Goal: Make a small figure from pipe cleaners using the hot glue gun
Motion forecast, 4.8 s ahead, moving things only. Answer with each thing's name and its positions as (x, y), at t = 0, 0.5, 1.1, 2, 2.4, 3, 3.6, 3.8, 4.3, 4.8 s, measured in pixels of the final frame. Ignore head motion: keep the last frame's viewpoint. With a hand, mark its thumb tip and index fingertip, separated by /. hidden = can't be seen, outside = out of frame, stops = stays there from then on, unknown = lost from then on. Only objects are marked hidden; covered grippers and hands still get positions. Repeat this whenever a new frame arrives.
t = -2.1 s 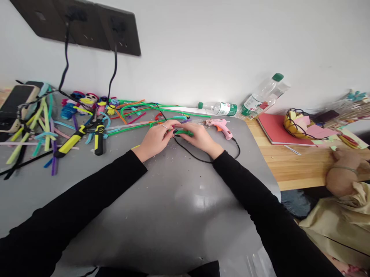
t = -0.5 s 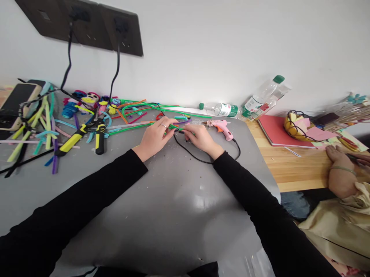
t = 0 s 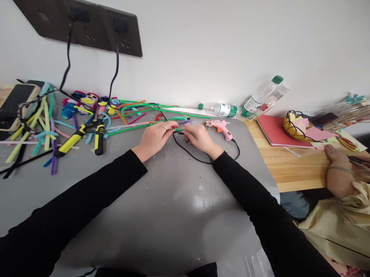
right hand: (182, 130)/(181, 136) (181, 130)/(178, 134) (182, 129)/(177, 130) (181, 129)/(186, 138) (180, 130)/(188, 138) (180, 131)/(178, 133) (181, 130)/(186, 138) stops

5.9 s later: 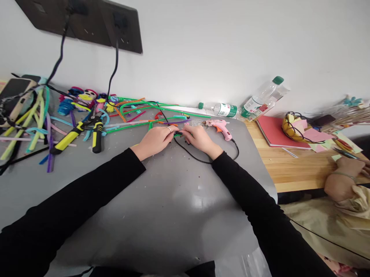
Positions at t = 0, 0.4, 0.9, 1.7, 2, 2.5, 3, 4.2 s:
right hand: (181, 130)/(187, 138) (180, 131)/(184, 138) (177, 136)/(177, 136) (178, 134)/(180, 137) (178, 133)/(182, 138) (178, 134)/(181, 138) (178, 133)/(181, 139) (181, 132)/(188, 139)

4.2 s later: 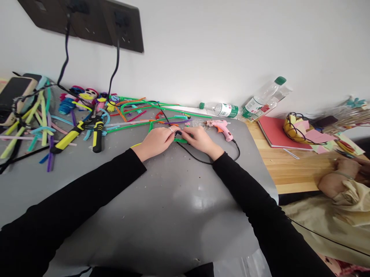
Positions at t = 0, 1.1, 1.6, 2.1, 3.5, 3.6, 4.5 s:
green pipe cleaner piece: (180, 140) (180, 142) (176, 135) (179, 132) (179, 127) (179, 128) (179, 123)
left hand: (172, 133)/(178, 131) (173, 135)/(178, 129) (171, 127)/(177, 123) (171, 128)/(178, 123) (173, 128)/(179, 127) (171, 127)/(179, 126) (170, 128)/(175, 118)
right hand: (181, 132)/(188, 140) (182, 133)/(188, 141) (178, 136)/(180, 139) (180, 133)/(177, 132) (190, 131)/(179, 130) (189, 130)/(179, 130) (189, 126)/(182, 127)

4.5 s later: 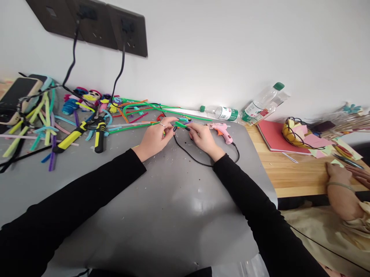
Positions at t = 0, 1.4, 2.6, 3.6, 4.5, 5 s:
green pipe cleaner piece: (180, 125) (180, 128) (180, 141) (180, 142) (181, 142) (181, 138)
left hand: (171, 130)/(176, 121) (175, 142)/(183, 136) (173, 136)/(182, 130) (174, 138)/(180, 133) (175, 139)/(180, 134) (177, 142)/(183, 133)
right hand: (190, 129)/(183, 130) (187, 132)/(183, 132) (186, 134)/(184, 138) (187, 135)/(186, 140) stops

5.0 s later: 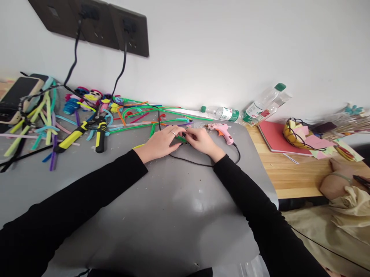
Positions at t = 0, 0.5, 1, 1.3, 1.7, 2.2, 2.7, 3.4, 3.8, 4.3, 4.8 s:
green pipe cleaner piece: (182, 138) (182, 137) (182, 133) (179, 130) (180, 132) (182, 133) (181, 133) (183, 133) (183, 132) (186, 134) (186, 135)
left hand: (178, 143)/(184, 133) (173, 136)/(181, 131) (172, 133)/(181, 130) (174, 131)/(179, 130) (172, 130)/(179, 130) (173, 131)/(179, 129) (174, 133)/(182, 129) (173, 134)/(181, 128) (174, 135)/(181, 129) stops
right hand: (188, 136)/(187, 140) (182, 139)/(179, 137) (185, 136)/(182, 133) (186, 132)/(180, 132) (185, 133)/(179, 131) (186, 134)/(179, 133) (184, 133)/(180, 135) (193, 128)/(189, 125) (191, 128)/(187, 126) (190, 129)/(187, 129) (191, 127)/(189, 124)

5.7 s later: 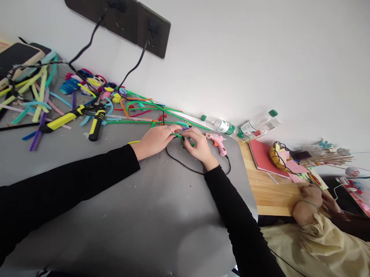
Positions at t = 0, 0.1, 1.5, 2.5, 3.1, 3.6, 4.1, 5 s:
right hand: (186, 139)/(180, 138) (185, 139)/(180, 139) (183, 138)/(175, 134) (182, 139)/(177, 137) (182, 139)/(177, 139) (181, 139)/(176, 138) (181, 139)/(176, 140) (178, 135)/(176, 137)

